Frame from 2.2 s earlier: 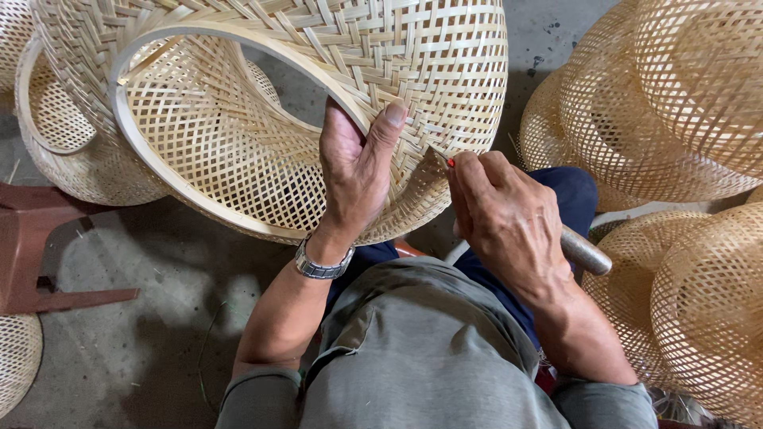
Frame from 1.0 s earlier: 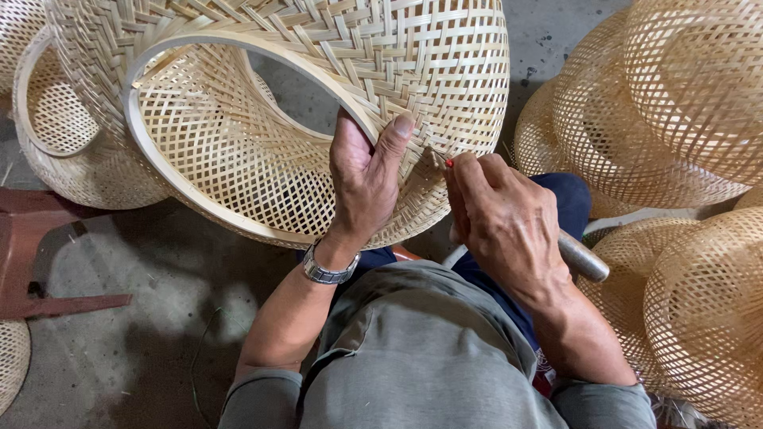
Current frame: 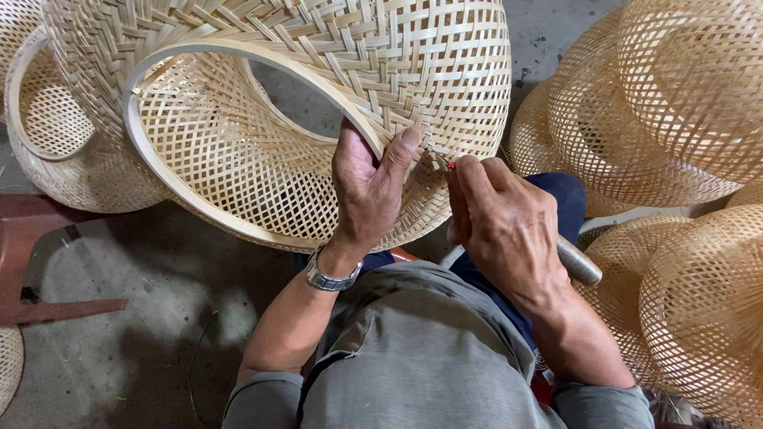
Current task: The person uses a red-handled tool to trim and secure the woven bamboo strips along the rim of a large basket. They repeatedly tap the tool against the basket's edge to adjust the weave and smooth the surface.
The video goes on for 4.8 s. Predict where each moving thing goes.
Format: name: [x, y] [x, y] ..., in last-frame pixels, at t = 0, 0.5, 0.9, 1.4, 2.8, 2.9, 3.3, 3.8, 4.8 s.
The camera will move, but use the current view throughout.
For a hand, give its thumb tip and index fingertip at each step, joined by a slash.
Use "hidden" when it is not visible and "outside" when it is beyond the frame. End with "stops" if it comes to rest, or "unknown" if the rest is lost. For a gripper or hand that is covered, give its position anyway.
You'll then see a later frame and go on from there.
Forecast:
large woven bamboo basket: [277, 126] [278, 127] [272, 128] [277, 127] [279, 132] [282, 127] [263, 119] [259, 127] [263, 134]
left hand: [411, 139]/[398, 124] [414, 138]/[401, 122] [399, 136]/[389, 135] [404, 137]/[390, 120] [403, 145]/[387, 146] [395, 136]/[379, 117] [409, 120]/[388, 86] [411, 133]/[386, 100] [416, 148]/[390, 114]
right hand: [449, 201]/[465, 183] [454, 190]/[467, 179] [453, 180]/[466, 178] [448, 208]/[467, 178] [457, 183]/[467, 181] [459, 183]/[470, 177] [458, 176]/[461, 160] [457, 176]/[461, 163] [456, 188]/[462, 177]

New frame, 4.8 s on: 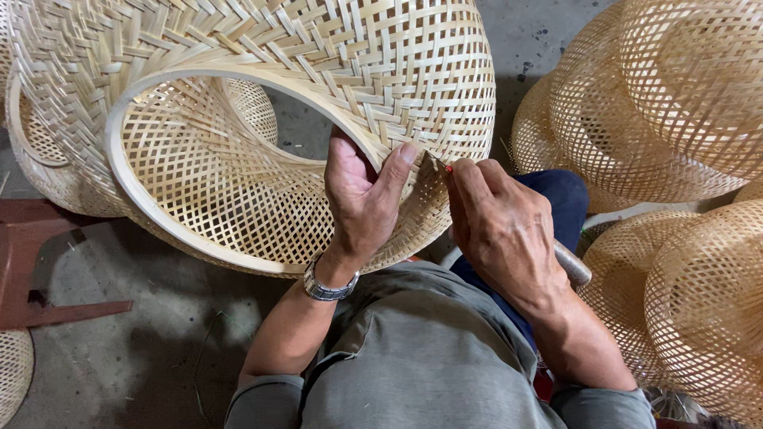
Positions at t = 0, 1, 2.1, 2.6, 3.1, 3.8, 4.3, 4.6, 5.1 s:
knife with red band and metal handle: [449, 169] [451, 177] [467, 174] [458, 179] hidden hidden [451, 179] [446, 168] [447, 173]
left hand: [408, 150]/[381, 115] [404, 149]/[382, 122] [406, 144]/[384, 119] [412, 142]/[390, 124] [402, 140]/[381, 114] [401, 139]/[382, 111] [403, 142]/[384, 116] [409, 143]/[392, 121] [394, 134]/[378, 118]
right hand: [451, 189]/[456, 178] [449, 193]/[457, 183] [458, 191]/[473, 171] [440, 195]/[471, 131] [441, 191]/[447, 141] [487, 171]/[495, 132] [441, 193]/[478, 125] [438, 193]/[463, 119] [503, 144]/[514, 98]

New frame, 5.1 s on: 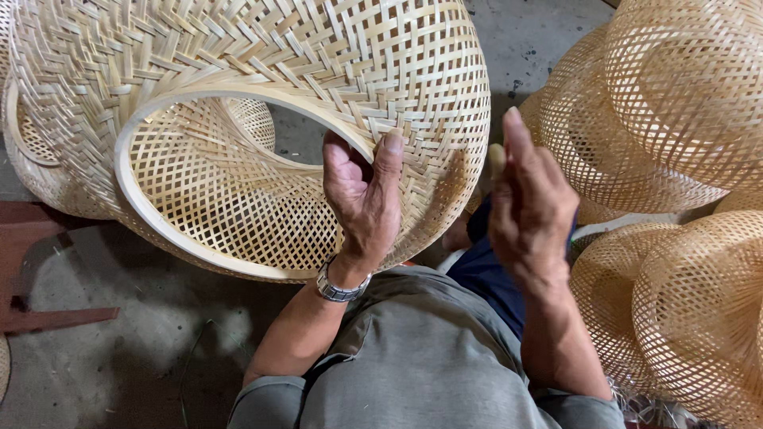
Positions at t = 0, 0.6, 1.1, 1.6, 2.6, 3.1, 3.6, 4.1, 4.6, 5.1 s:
large woven bamboo basket: [252, 145] [255, 146] [252, 146] [252, 146] [257, 148] [259, 149] [268, 149] [243, 133] [235, 125] [240, 127]
knife with red band and metal handle: [444, 180] [445, 186] [446, 183] [446, 181] [447, 176] [444, 179] [445, 174] [449, 152] [432, 159] [419, 155]
left hand: [393, 142]/[378, 127] [387, 144]/[378, 133] [376, 148]/[373, 131] [392, 156]/[375, 134] [397, 162]/[375, 130] [399, 162]/[381, 138] [400, 158]/[381, 138] [368, 117]/[346, 94] [375, 125]/[341, 89] [386, 133]/[354, 100]
right hand: [497, 152]/[508, 110] [441, 203]/[454, 173] [437, 201]/[455, 135] [440, 211]/[439, 160] [452, 199]/[457, 169] [447, 201]/[453, 175] [451, 194]/[457, 182] [446, 173]/[450, 161] [432, 175]/[436, 157] [422, 175]/[426, 154]

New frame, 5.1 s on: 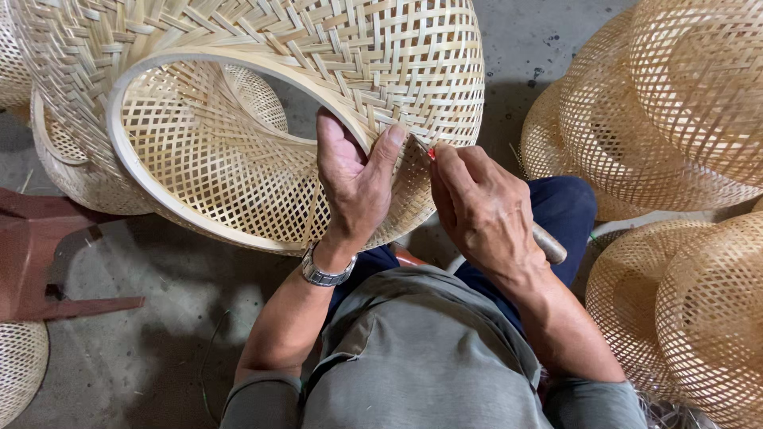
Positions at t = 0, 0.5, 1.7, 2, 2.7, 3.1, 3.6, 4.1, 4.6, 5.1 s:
large woven bamboo basket: [250, 124] [252, 122] [258, 127] [257, 129] [286, 131] [262, 128] [263, 128] [261, 126] [255, 127] [264, 129]
knife with red band and metal handle: [432, 154] [435, 160] [439, 167] [438, 170] [522, 122] [457, 184] [455, 191] [446, 186] [484, 183] [484, 191]
left hand: [398, 130]/[366, 96] [386, 129]/[362, 104] [389, 138]/[373, 117] [393, 141]/[378, 123] [412, 171]/[391, 151] [390, 144]/[376, 123] [393, 148]/[376, 119] [394, 153]/[375, 124] [380, 157]/[348, 117] [367, 142]/[356, 113]
right hand: [435, 174]/[438, 152] [437, 179]/[441, 152] [441, 184]/[446, 169] [439, 186]/[446, 164] [515, 129]/[520, 124] [449, 190]/[457, 173] [421, 184]/[430, 149] [423, 190]/[441, 126] [435, 184]/[462, 129] [422, 191]/[443, 148]

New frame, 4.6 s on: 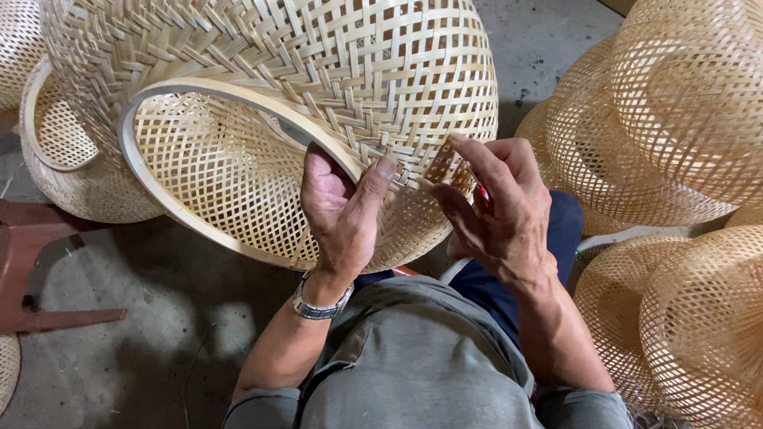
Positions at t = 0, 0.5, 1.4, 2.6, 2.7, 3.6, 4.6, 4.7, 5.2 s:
large woven bamboo basket: [268, 136] [279, 138] [283, 136] [271, 123] [269, 124] [277, 130] [287, 141] stops
knife with red band and metal handle: [483, 193] [483, 200] [433, 238] [471, 193] [502, 174] [506, 192] [476, 209] [481, 206] [517, 189]
left hand: [386, 167]/[355, 129] [376, 152]/[364, 125] [368, 144]/[353, 119] [377, 149]/[355, 121] [368, 146]/[352, 125] [359, 151]/[343, 125] [362, 155]/[358, 156] [363, 156]/[359, 149] [373, 153]/[368, 144]
right hand: [436, 193]/[463, 142] [424, 200]/[445, 160] [407, 251]/[415, 178] [446, 194]/[456, 144] [485, 177]/[498, 130] [459, 175]/[467, 159] [452, 189]/[459, 171] [455, 182]/[461, 165] [483, 162]/[491, 140]

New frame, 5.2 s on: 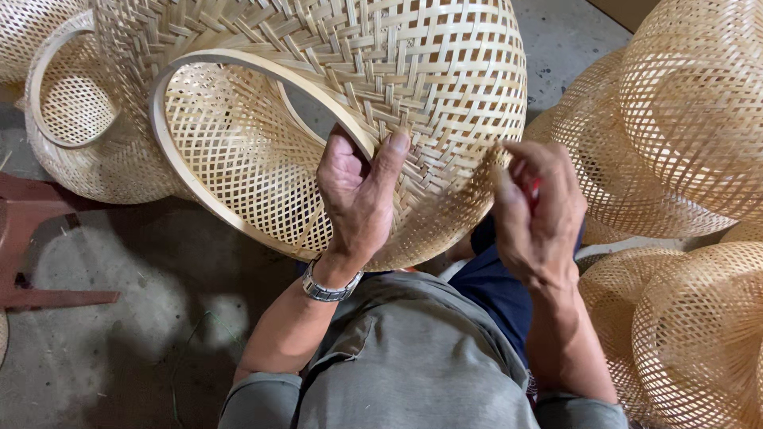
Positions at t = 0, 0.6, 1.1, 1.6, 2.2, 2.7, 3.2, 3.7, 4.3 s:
large woven bamboo basket: [306, 133] [295, 135] [290, 133] [291, 134] [292, 131] [290, 130] [298, 128] stops
knife with red band and metal handle: [533, 191] [500, 206] [470, 185] [469, 181] [467, 185] [466, 179] [472, 186] [471, 182] [467, 175]
left hand: [395, 146]/[388, 137] [428, 148]/[393, 106] [434, 151]/[400, 114] [435, 152]/[404, 113] [430, 156]/[400, 113] [432, 154]/[405, 121] [425, 156]/[405, 122] [426, 161]/[410, 131] [431, 163]/[418, 138]
right hand: [501, 161]/[509, 140] [489, 209]/[496, 190] [464, 200]/[481, 190] [463, 199]/[477, 193] [460, 194]/[477, 192] [461, 192]/[475, 191] [466, 195]/[479, 195] [463, 194]/[483, 196] [466, 188]/[485, 195]

